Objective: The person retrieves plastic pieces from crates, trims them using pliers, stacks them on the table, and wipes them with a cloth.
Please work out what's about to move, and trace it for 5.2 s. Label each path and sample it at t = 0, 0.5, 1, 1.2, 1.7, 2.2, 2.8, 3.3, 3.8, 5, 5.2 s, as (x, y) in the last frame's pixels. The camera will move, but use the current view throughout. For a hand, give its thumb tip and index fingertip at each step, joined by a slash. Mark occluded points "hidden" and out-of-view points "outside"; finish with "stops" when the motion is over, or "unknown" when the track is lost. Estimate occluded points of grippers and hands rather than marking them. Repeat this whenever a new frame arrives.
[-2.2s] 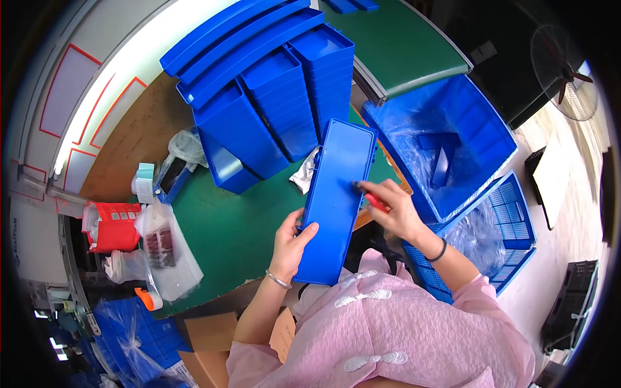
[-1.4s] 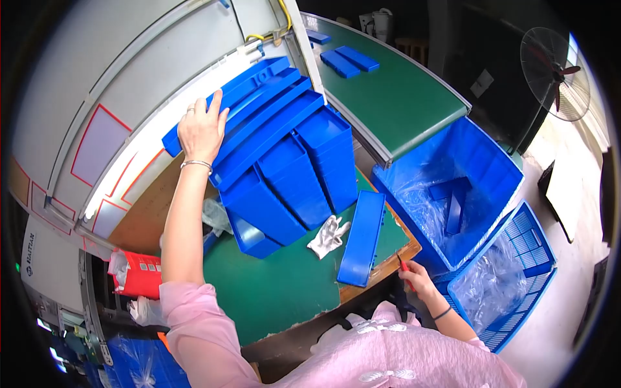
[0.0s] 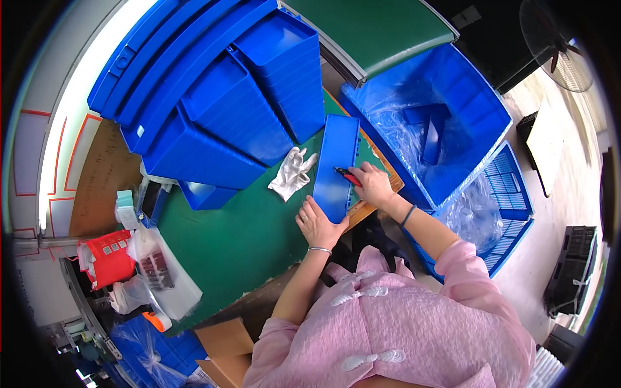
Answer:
red-handled pliers: (348, 177) (403, 198) (408, 205) (406, 207) (405, 211) (429, 198) (443, 144) (426, 145) (460, 141) (362, 298) (341, 316)
shallow blue plastic tray: (336, 167) (333, 167) (213, 85) (181, 90) (142, 246) (293, 201) (317, 178) stops
shallow blue plastic tray: (432, 139) (432, 139) (432, 139) (432, 139) (432, 139) (432, 139) (432, 139) (434, 131) (456, 127) (307, 313) (306, 320)
shallow blue plastic tray: (419, 115) (419, 115) (419, 115) (419, 115) (419, 115) (419, 115) (419, 115) (420, 114) (437, 97) (252, 301) (248, 302)
left hand: (345, 217)/(308, 195) (310, 215)/(300, 199) (117, 168)/(119, 148) (100, 177)/(101, 161) (169, 298)/(165, 292) (243, 224)/(242, 215) (398, 139)/(398, 132) (412, 124)/(411, 121) (425, 100)/(421, 102) (312, 353)/(291, 331) (312, 360)/(288, 335)
right hand: (359, 185)/(353, 167) (399, 198)/(397, 187) (404, 203)/(403, 191) (403, 206)/(402, 194) (402, 208)/(399, 199) (426, 197)/(425, 194) (436, 144)/(443, 147) (422, 147)/(430, 146) (453, 135)/(458, 138) (370, 305)/(359, 283) (362, 318)/(338, 308)

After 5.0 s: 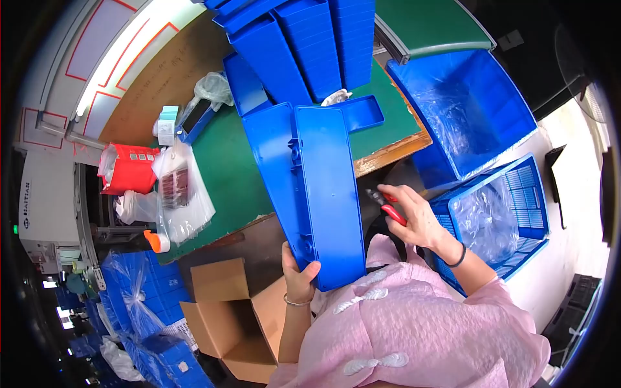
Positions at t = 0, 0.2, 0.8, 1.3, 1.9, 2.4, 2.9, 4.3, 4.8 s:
red-handled pliers: (386, 206) (365, 209) (361, 203) (387, 167) (366, 145) (325, 160) (311, 188) (443, 266) (475, 276)
shallow blue plastic tray: (330, 196) (330, 196) (329, 188) (328, 184) (356, 128) (334, 115) (334, 115) (334, 115) hidden
shallow blue plastic tray: (277, 179) (272, 178) (269, 166) (265, 161) (244, 208) (262, 200) (274, 188) (351, 101) (415, 136)
left hand: (320, 260)/(303, 238) (318, 268)/(298, 241) (319, 270)/(296, 239) (322, 267)/(292, 243) (247, 257)/(253, 250) (271, 254)/(275, 248) (286, 250)/(285, 244) (320, 137)/(314, 122) (439, 222)/(441, 214)
right hand: (392, 217)/(385, 185) (385, 222)/(365, 190) (376, 215)/(359, 188) (378, 190)/(376, 156) (376, 145)/(367, 134) (331, 166)/(312, 141) (327, 196)/(299, 176) (447, 257)/(441, 252) (475, 270)/(472, 271)

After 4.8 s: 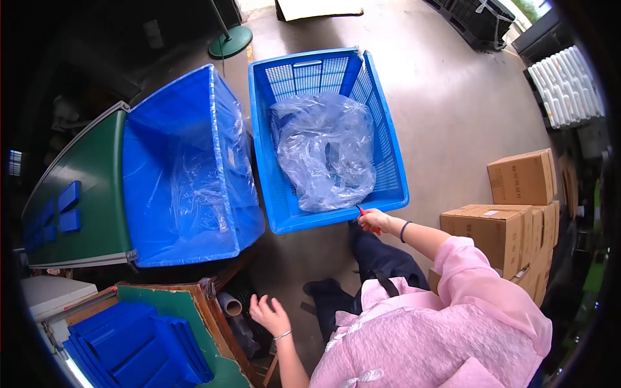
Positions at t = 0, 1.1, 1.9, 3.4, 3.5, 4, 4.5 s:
red-handled pliers: (367, 218) (412, 85) hidden (407, 9) (409, 11) (419, 18) (417, 19)
shallow blue plastic tray: hidden hidden hidden (330, 177) (324, 174) (333, 145) hidden
left hand: (274, 301)/(266, 298) (333, 140)/(325, 148) (342, 135)/(341, 136) (335, 170)/(321, 181) (334, 170)/(319, 181) (344, 145)/(324, 148) (331, 139)/(323, 139)
right hand: (358, 221)/(359, 219) (412, 93)/(407, 88) (400, 37)/(392, 37) (404, 12)/(404, 12) (404, 13)/(404, 12) (412, 15)/(410, 14) (416, 22)/(415, 22)

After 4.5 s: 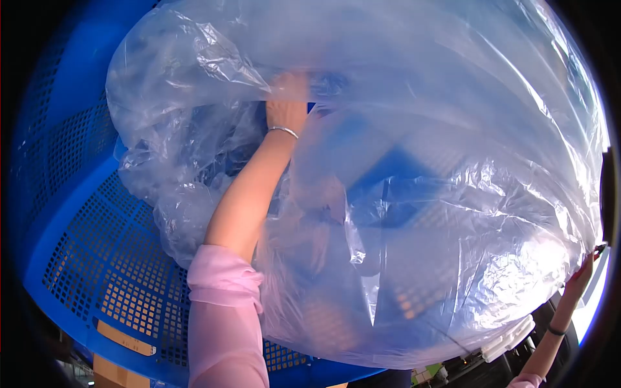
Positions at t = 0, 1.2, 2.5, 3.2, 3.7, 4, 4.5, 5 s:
red-handled pliers: (592, 258) (519, 322) hidden hidden hidden hidden hidden hidden
left hand: (303, 96)/(292, 80) outside unknown
right hand: (589, 256)/(586, 244) (525, 331)/(528, 327) unknown

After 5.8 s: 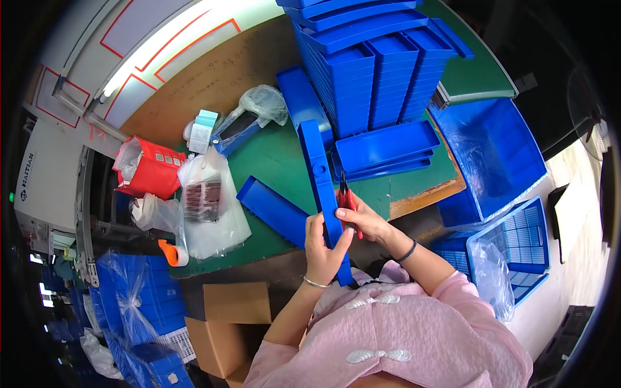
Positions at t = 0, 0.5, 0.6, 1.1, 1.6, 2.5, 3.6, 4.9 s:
red-handled pliers: (346, 202) (312, 195) (318, 202) stops
shallow blue plastic tray: (325, 199) (270, 243) (256, 238) (198, 249) (203, 225) (215, 217) (239, 190) (212, 212)
left hand: (344, 229)/(322, 208) (256, 239)/(270, 233) (240, 234)/(256, 229) (188, 247)/(193, 245) (197, 223)/(204, 220) (210, 213)/(212, 211) (242, 195)/(247, 195) (221, 213)/(205, 207)
right hand: (335, 210)/(331, 196) (302, 199)/(310, 182) (289, 186)/(295, 169) (230, 180)/(232, 176) (238, 30)/(236, 20) (230, 132)/(232, 122) (352, 16)/outside (331, 4)/outside

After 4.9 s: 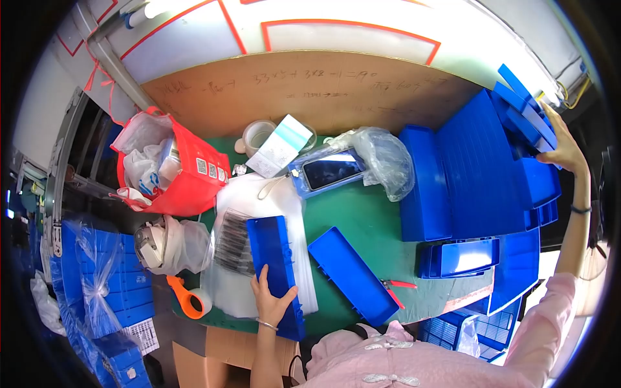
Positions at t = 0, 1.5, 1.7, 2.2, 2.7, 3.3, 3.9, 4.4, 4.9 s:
white cloth glove: hidden (468, 248) (468, 248) (496, 256) (422, 299) (388, 263) (373, 262) (401, 284) (418, 303)
shallow blue plastic tray: (524, 94) hidden hidden (548, 145) stops
shallow blue plastic tray: (466, 257) (475, 270) (474, 272) (477, 274) (465, 257) stops
shallow blue plastic tray: (353, 275) (353, 275) (353, 275) (353, 275) (353, 275) (351, 276) (368, 264) (362, 278) (374, 282)
left hand: (296, 288)/(265, 266) (435, 299)/(435, 280) (442, 276)/(442, 265) (484, 277)/(488, 267) (404, 310)/(409, 296) (340, 291)/(324, 286) (370, 271)/(361, 260) (380, 296)/(354, 249) (388, 311)/(366, 262)
right hand: (547, 157)/(543, 103) (462, 284)/(460, 282) (458, 288)/(456, 286) (454, 289)/(456, 285) (432, 312)/(439, 290) (398, 262)/(397, 251) (367, 270)/(367, 260) (402, 278)/(402, 273) (399, 290)/(413, 286)

